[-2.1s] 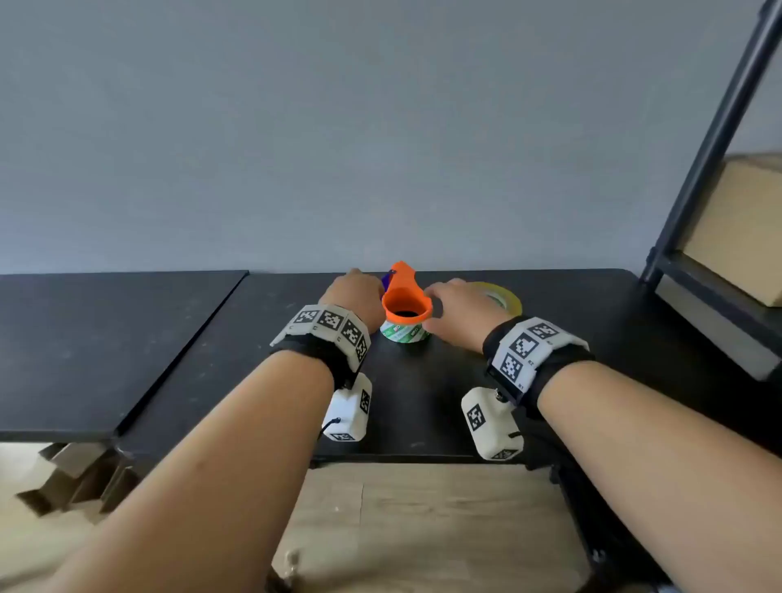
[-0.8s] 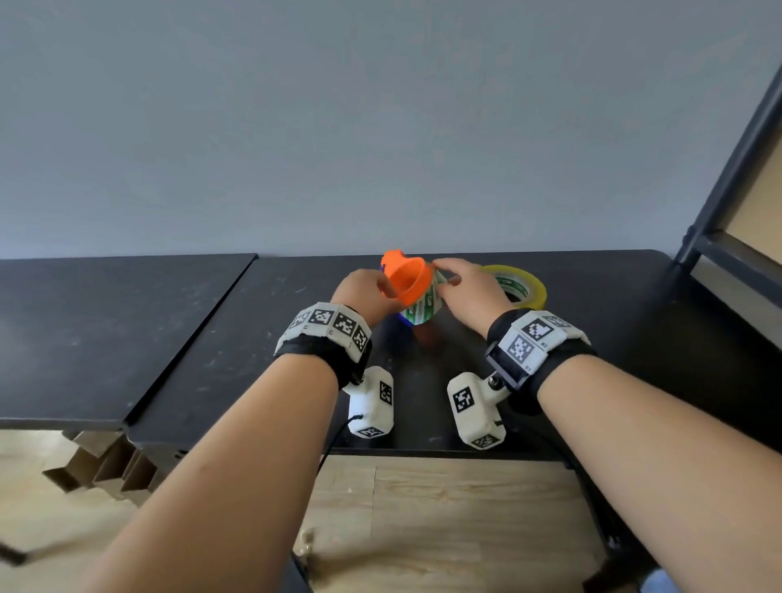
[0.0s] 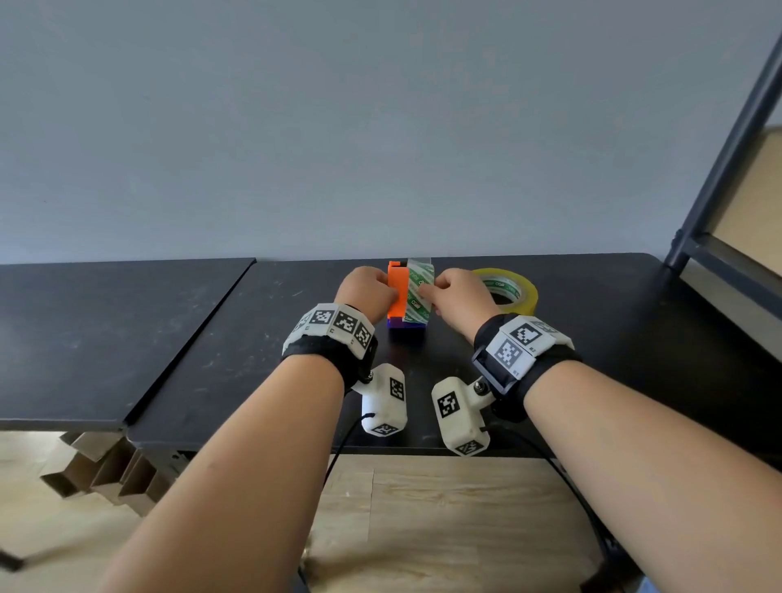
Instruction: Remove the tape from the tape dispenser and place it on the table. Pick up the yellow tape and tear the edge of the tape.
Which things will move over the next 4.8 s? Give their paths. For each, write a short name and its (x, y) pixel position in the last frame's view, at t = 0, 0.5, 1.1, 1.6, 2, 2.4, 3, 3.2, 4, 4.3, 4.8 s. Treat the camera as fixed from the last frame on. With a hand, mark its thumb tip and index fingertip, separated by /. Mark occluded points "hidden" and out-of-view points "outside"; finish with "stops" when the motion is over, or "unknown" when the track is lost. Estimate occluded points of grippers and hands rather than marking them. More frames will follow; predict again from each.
orange and blue tape dispenser: (398, 293) (396, 284) (373, 270) (376, 291) (353, 287) stops
green and white printed tape roll: (419, 291) (418, 285) (415, 277) (409, 281) (475, 248) (574, 286) (593, 298) (598, 302) stops
yellow tape roll: (503, 292) (503, 292) (503, 292) (503, 292) (503, 292) (503, 292) (503, 292) (500, 299) (482, 261) (478, 248) (471, 247)
left hand: (388, 296)/(395, 300) (373, 279)/(383, 275) (356, 273)/(359, 277) (357, 302)/(367, 298) (414, 280)/(421, 281) (488, 285)/(491, 287) (463, 287)/(471, 283) (444, 289)/(450, 278) (462, 249)/(462, 268) (466, 241)/(461, 239) (463, 237)/(457, 235)
right hand: (419, 284)/(427, 299) (417, 274)/(422, 287) (414, 273)/(420, 277) (420, 285)/(419, 279) (491, 263)/(478, 255) (596, 289)/(577, 280) (561, 284)/(554, 274) (503, 294)/(502, 277) (486, 267)/(474, 256) (484, 256)/(473, 242) (476, 230)/(468, 242)

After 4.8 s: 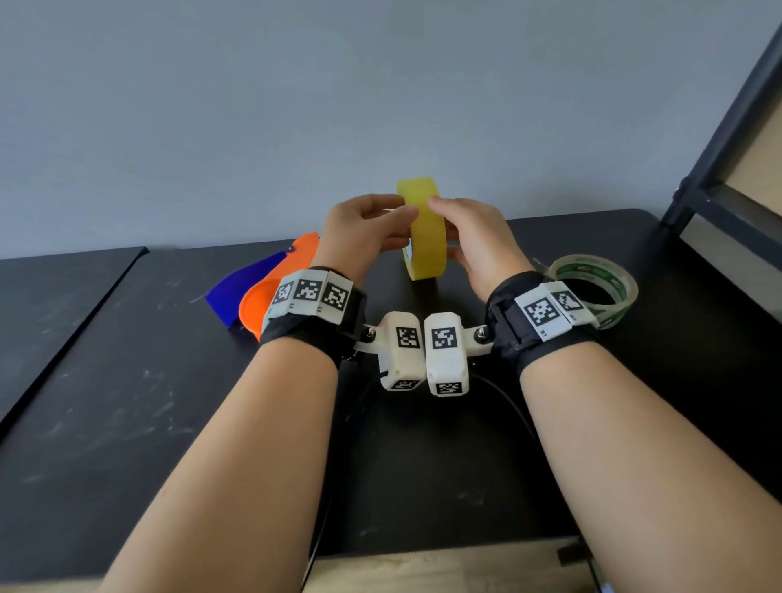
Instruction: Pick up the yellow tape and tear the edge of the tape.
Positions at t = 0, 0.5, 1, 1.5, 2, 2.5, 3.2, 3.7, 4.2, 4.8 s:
left hand: (412, 209)/(404, 205) (405, 196)/(397, 196) (415, 212)/(401, 185) (418, 212)/(402, 186) (415, 210)/(400, 186) (418, 214)/(403, 188) (408, 197)/(397, 195) (415, 220)/(403, 187) (423, 224)/(402, 183) (413, 206)/(395, 184)
right hand: (430, 199)/(420, 214) (430, 217)/(413, 207) (432, 219)/(411, 199) (437, 220)/(419, 207) (435, 217)/(417, 205) (437, 218)/(420, 217) (431, 209)/(422, 223) (434, 229)/(415, 224) (428, 213)/(425, 224) (428, 211)/(428, 222)

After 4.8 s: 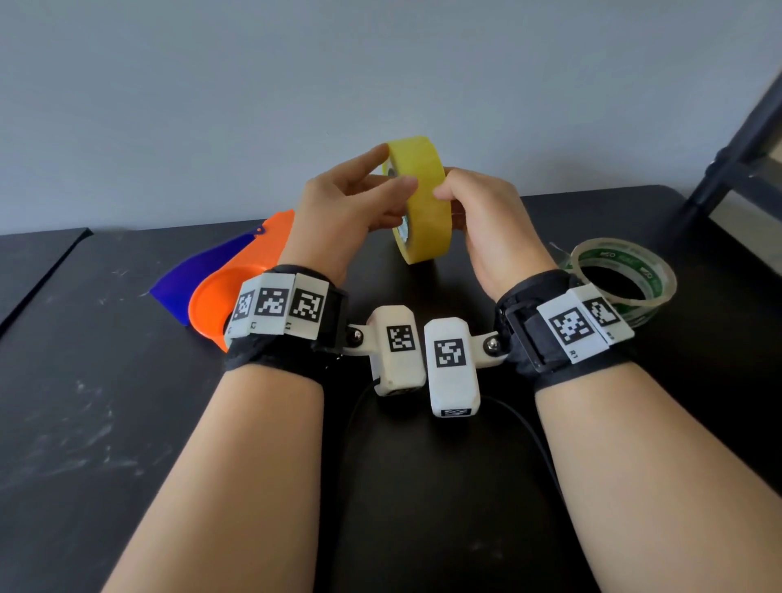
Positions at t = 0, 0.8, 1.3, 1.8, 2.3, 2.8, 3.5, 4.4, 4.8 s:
left hand: (410, 178)/(386, 151) (413, 185)/(390, 153) (421, 198)/(396, 154) (424, 214)/(401, 154) (414, 198)/(397, 162) (422, 207)/(404, 157) (412, 196)/(389, 156) (407, 189)/(388, 153) (416, 202)/(391, 147)
right hand: (429, 184)/(427, 199) (428, 189)/(416, 204) (432, 204)/(412, 207) (431, 187)/(417, 195) (430, 199)/(401, 191) (432, 190)/(427, 201) (428, 207)/(398, 196) (429, 204)/(413, 209) (429, 194)/(414, 190)

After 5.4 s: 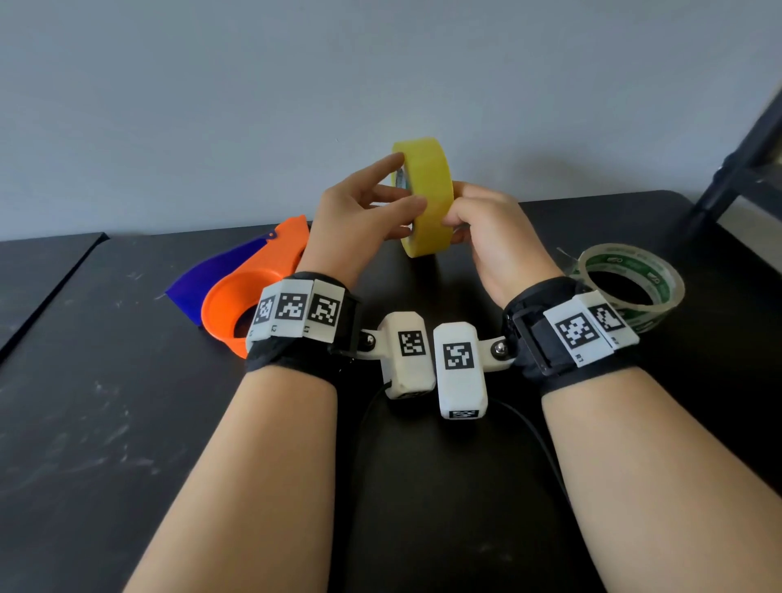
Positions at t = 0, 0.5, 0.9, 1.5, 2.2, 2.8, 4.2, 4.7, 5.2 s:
yellow tape roll: (423, 197) (424, 198) (423, 198) (425, 198) (425, 194) (425, 194) (452, 239) (463, 292) (467, 311)
left hand: (422, 204)/(402, 157) (428, 211)/(400, 160) (426, 207)/(400, 156) (427, 210)/(401, 158) (424, 217)/(406, 159) (413, 210)/(393, 167) (418, 207)/(427, 199) (413, 218)/(412, 213) (391, 232)/(405, 228)
right hand: (443, 219)/(414, 196) (447, 228)/(416, 195) (441, 212)/(415, 200) (441, 211)/(417, 197) (439, 230)/(418, 188) (441, 236)/(419, 187) (432, 265)/(425, 227) (446, 301)/(424, 272) (445, 296)/(421, 269)

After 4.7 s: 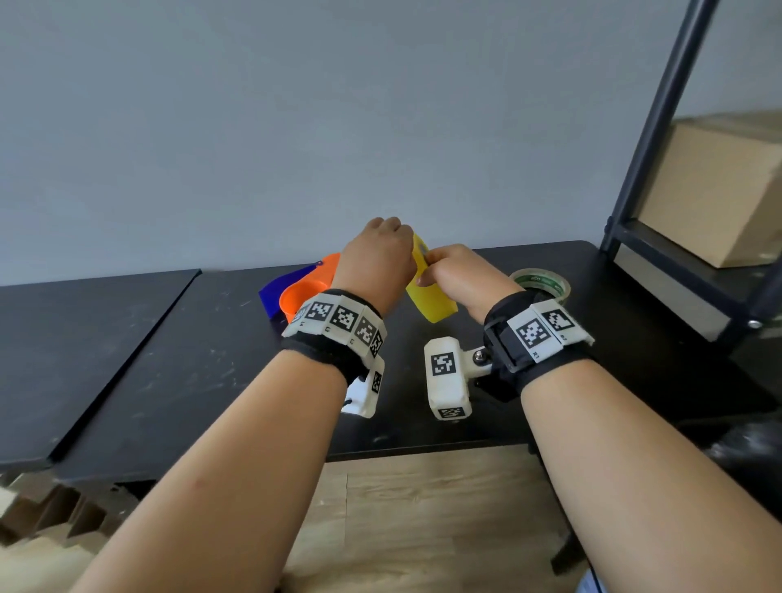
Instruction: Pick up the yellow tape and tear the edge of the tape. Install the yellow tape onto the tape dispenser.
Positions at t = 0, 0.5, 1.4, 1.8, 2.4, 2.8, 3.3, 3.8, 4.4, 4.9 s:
orange and blue tape dispenser: (302, 289) (302, 289) (302, 289) (302, 289) (302, 289) (302, 289) (302, 289) (315, 291) (329, 282) (388, 261)
yellow tape roll: (429, 281) (431, 290) (425, 292) (429, 290) (428, 292) (429, 309) (417, 311) (392, 308) (406, 310) (446, 297)
left hand: (402, 242)/(402, 242) (392, 249)/(399, 249) (398, 249)/(402, 248) (405, 250)/(412, 248) (399, 236)/(408, 233) (401, 233)/(407, 227) (346, 243)/(350, 228) (287, 292)/(282, 277) (328, 293)/(320, 302) (354, 261)/(355, 263)
right hand: (419, 284)/(410, 274) (418, 280)/(408, 271) (428, 270)/(420, 275) (437, 262)/(426, 277) (430, 258)/(430, 260) (425, 252)/(414, 254) (413, 252)/(407, 257) (388, 250)/(384, 257) (405, 251)/(401, 255) (449, 235)/(441, 241)

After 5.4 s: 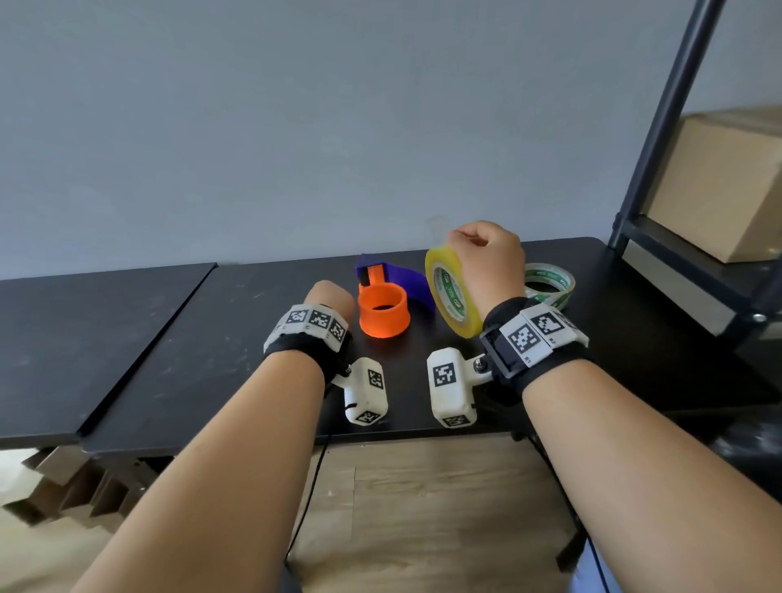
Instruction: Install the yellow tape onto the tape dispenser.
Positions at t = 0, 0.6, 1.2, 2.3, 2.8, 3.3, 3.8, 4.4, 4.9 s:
orange and blue tape dispenser: (390, 296) (384, 279) (384, 295) (384, 295) (384, 295) (384, 295) (379, 291) (389, 281) (407, 267)
yellow tape roll: (453, 291) (459, 295) (453, 267) (388, 271) (384, 286) (384, 312) (385, 313) (386, 302) (389, 280)
left hand: (350, 298)/(350, 302) (397, 307)/(430, 285) (392, 272)/(403, 257) (369, 263)/(352, 278) (360, 274)/(345, 288) (366, 291)/(347, 316) (374, 293)/(351, 316) (376, 281)/(345, 286) (392, 274)/(371, 255)
right hand: (456, 230)/(447, 236) (464, 235)/(456, 242) (465, 202)/(455, 209) (409, 266)/(429, 246) (409, 272)/(409, 285) (413, 293)/(412, 285) (403, 291)/(410, 287) (406, 300)/(423, 286) (419, 300)/(425, 301)

